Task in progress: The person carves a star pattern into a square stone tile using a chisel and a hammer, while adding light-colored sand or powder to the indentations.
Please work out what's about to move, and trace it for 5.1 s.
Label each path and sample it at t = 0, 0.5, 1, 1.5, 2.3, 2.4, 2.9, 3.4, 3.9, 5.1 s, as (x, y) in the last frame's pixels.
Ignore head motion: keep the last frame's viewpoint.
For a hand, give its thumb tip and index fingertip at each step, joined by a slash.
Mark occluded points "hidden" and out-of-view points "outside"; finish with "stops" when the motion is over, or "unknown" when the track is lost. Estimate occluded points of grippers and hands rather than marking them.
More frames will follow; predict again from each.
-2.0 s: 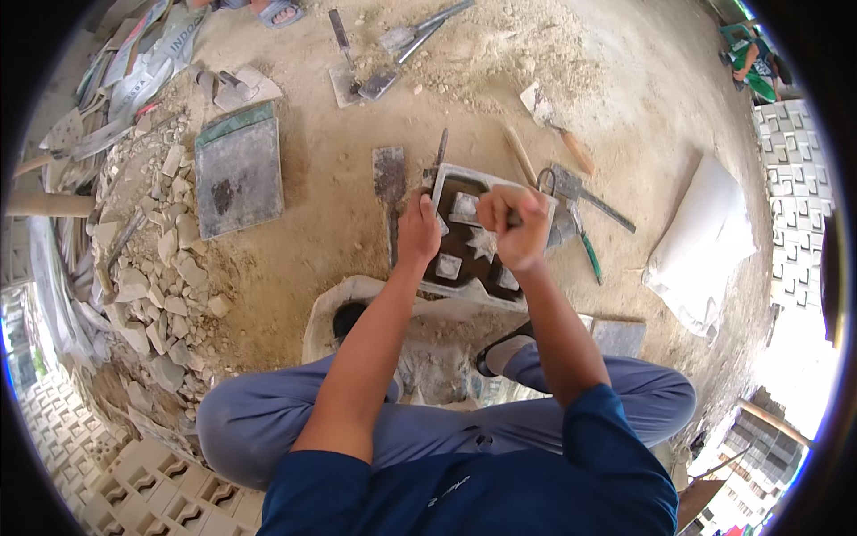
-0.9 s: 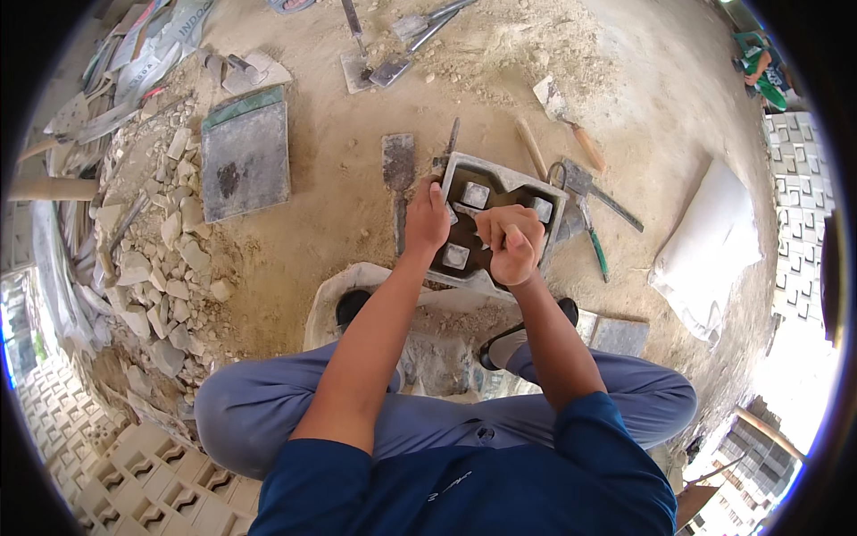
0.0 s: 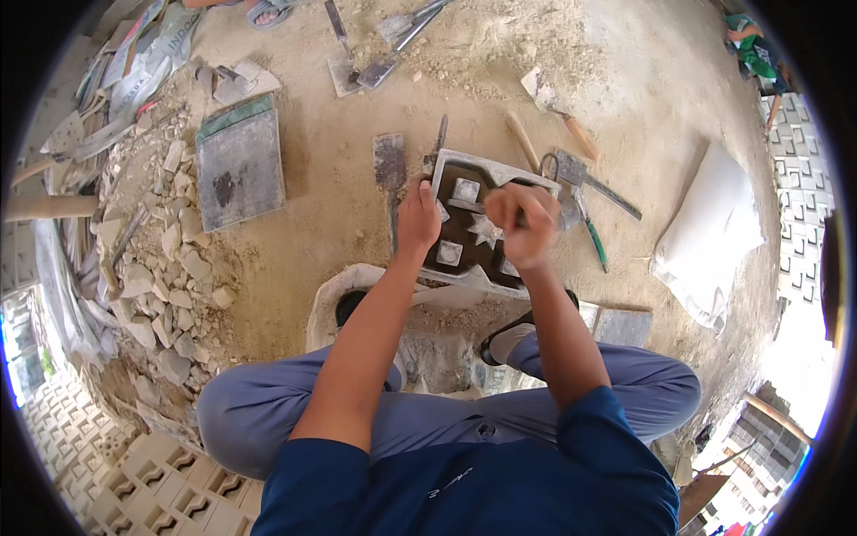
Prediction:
flat metal chisel with dark handle: (495, 212) (494, 214) (493, 213) (524, 216) (513, 224) (511, 225) (464, 228) (462, 224) (469, 245) (574, 184)
left hand: (425, 183)/(430, 180) (421, 188)/(426, 185) (423, 191)/(428, 186) (420, 189)/(422, 187) (424, 189)/(427, 190) (424, 189)/(426, 192) (424, 189)/(425, 190) (426, 190)/(427, 190) (422, 192)/(425, 196) (405, 190)/(397, 189)
right hand: (532, 204)/(512, 231) (547, 197)/(514, 226) (494, 184)/(498, 220) (648, 240)/(555, 246) (574, 208)/(534, 242) (606, 224)/(549, 249) (489, 231)/(482, 246) (462, 231)/(474, 246) (460, 274)/(470, 284) (623, 211)/(618, 213)

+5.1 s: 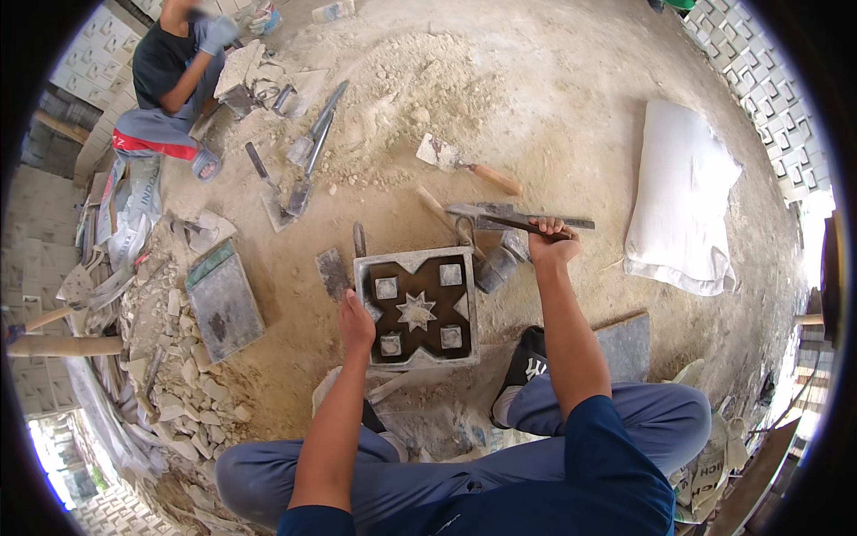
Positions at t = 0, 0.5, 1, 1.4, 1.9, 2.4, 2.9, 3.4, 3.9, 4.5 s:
trowel with wooden handle: (469, 166) (469, 166) (462, 164) (451, 128) (484, 134) (440, 124) (461, 141) (421, 123) (409, 138) (426, 136)
left hand: (349, 291)/(349, 289) (350, 291)/(352, 290) (357, 295)/(356, 296) (356, 301)/(362, 305) (358, 299)/(364, 298) stops
right hand: (568, 226)/(562, 232) (521, 189)/(522, 182) (490, 187)/(494, 174) (463, 141)/(459, 128) (493, 146)/(488, 134) (455, 138)/(442, 127) (477, 151)/(466, 138) (439, 143)/(427, 128) (424, 143)/(414, 138) (428, 137)/(429, 136)

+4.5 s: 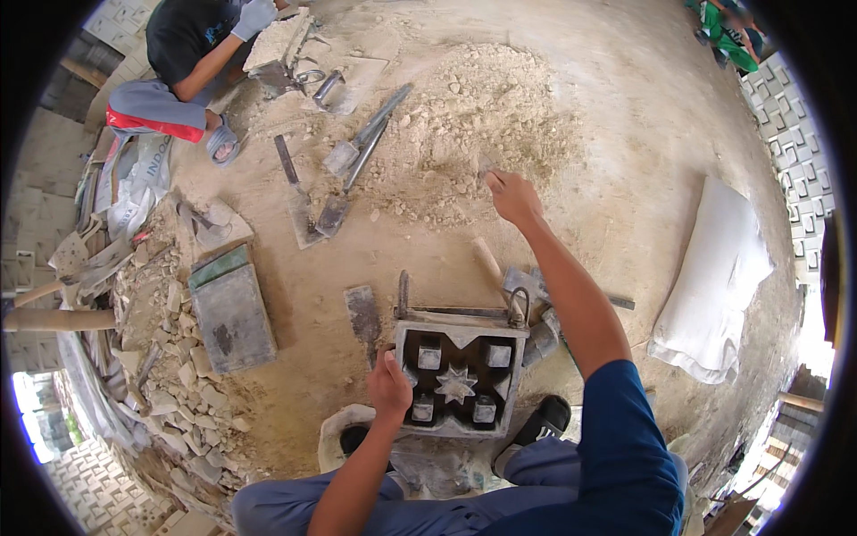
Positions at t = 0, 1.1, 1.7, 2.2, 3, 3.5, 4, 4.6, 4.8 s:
trowel with wooden handle: (487, 177) (498, 180) (529, 196) (545, 328) (501, 423) (500, 427) (518, 418) (532, 423) (529, 431)
left hand: (391, 355)/(397, 351) (390, 351)/(395, 351) (390, 349)/(392, 347) (388, 341)/(389, 334) (386, 365)/(386, 352) (389, 373)/(393, 364) (386, 372)/(387, 358) stops
right hand: (491, 179)/(490, 176) (501, 184)/(503, 179) (537, 210)/(543, 203) (563, 342)/(566, 314) (519, 439)/(523, 417) (518, 442)/(518, 426) (532, 437)/(532, 422) (539, 438)/(542, 426) (541, 442)/(538, 436)

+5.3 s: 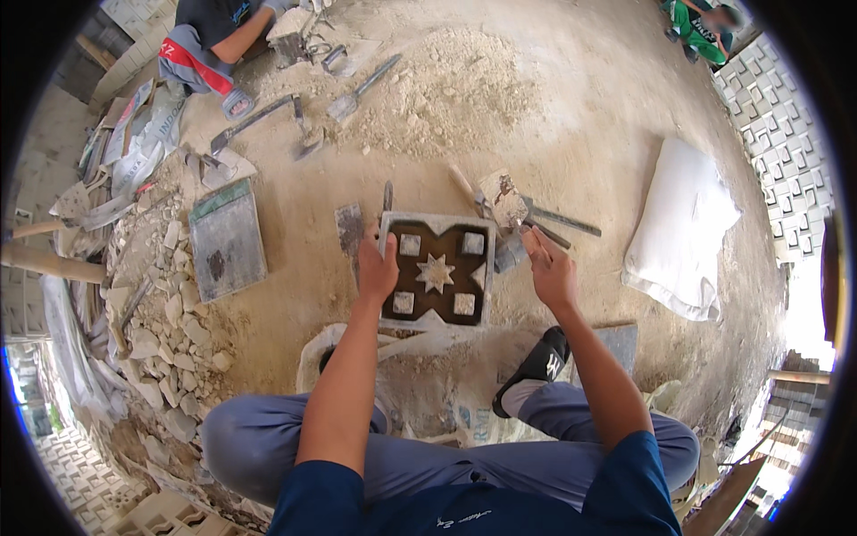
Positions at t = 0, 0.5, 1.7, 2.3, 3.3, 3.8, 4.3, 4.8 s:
trowel with wooden handle: (524, 224) (475, 139) (478, 121) (457, 132) (512, 207) (461, 295) (481, 293) (497, 275)
left hand: (392, 237)/(378, 222) (404, 247)/(381, 223) (406, 250)/(380, 223) (407, 252)/(382, 225) (379, 265)/(380, 259) (333, 286)/(370, 270) (333, 279)/(366, 265) (335, 274)/(368, 258)
right hand: (533, 251)/(537, 232) (481, 142)/(478, 142) (490, 140)/(481, 124) (460, 131)/(460, 131) (536, 237)/(536, 217) (483, 322)/(482, 296) (499, 325)/(498, 299) (512, 310)/(512, 284)

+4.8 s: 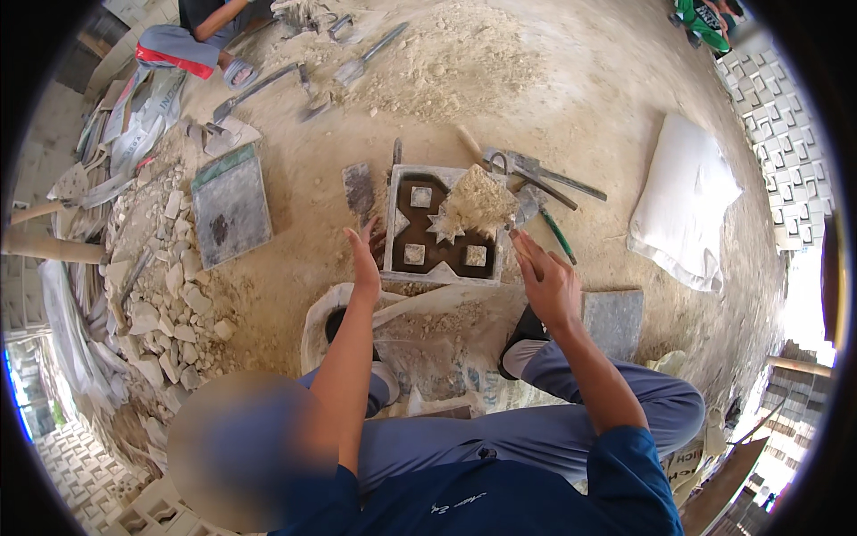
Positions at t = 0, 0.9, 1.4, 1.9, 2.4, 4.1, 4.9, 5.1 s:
trowel with wooden handle: (510, 226) (479, 225) (488, 261) (456, 270) (456, 277) (502, 153) (464, 260) (462, 264)
left hand: (344, 229)/(377, 216) (350, 228)/(376, 216) (349, 227)/(373, 216) (326, 242)/(356, 229) (328, 242)/(358, 230) (354, 232)/(379, 225) (341, 240)/(374, 228) (342, 241)/(373, 229)
right hand: (525, 261)/(525, 235) (494, 260)/(491, 234) (506, 293)/(500, 267) (489, 302)/(468, 278) (493, 307)/(467, 284) (526, 173)/(522, 158) (497, 287)/(484, 265) (496, 289)/(479, 267)

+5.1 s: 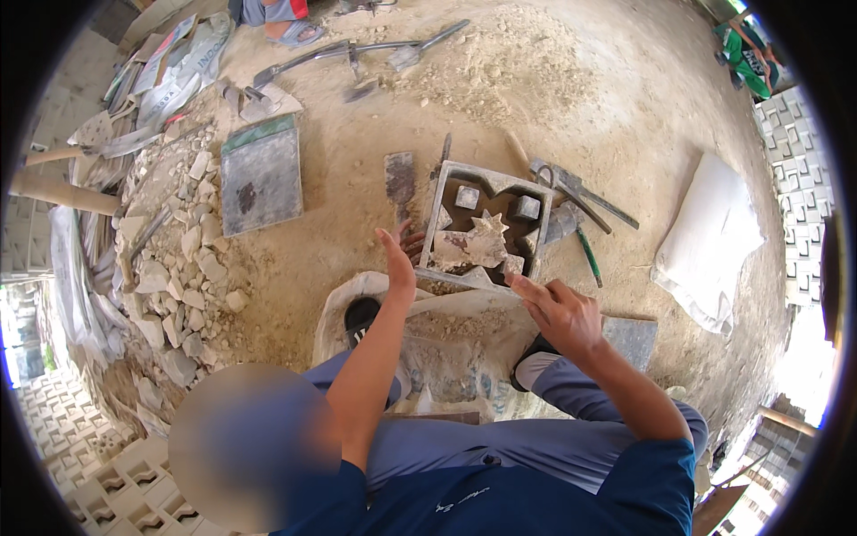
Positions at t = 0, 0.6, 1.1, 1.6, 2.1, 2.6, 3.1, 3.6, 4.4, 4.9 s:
flat metal chisel with dark handle: (573, 198) (573, 198) (573, 198) (573, 198) (573, 198) (572, 201) (575, 197) (610, 182) (555, 155) (546, 164)
trowel with wooden handle: (505, 272) (541, 190) (553, 134) stops
left hand: (378, 227)/(409, 219) (402, 211)/(427, 200) (425, 208)/(429, 188) (433, 207)/(432, 183) (454, 222)/(450, 188) (455, 212)/(453, 184) (458, 214)/(455, 186) (445, 206)/(441, 180) (449, 217)/(433, 191) (428, 215)/(430, 196)
right hand: (532, 301)/(520, 278) (557, 230)/(563, 208) (563, 151)/(567, 150) (583, 167)/(580, 161) (581, 219)/(577, 199) (574, 224)/(574, 208) (573, 218)/(573, 200) (622, 223)/(625, 206) (575, 130)/(578, 140) (585, 128)/(569, 163)

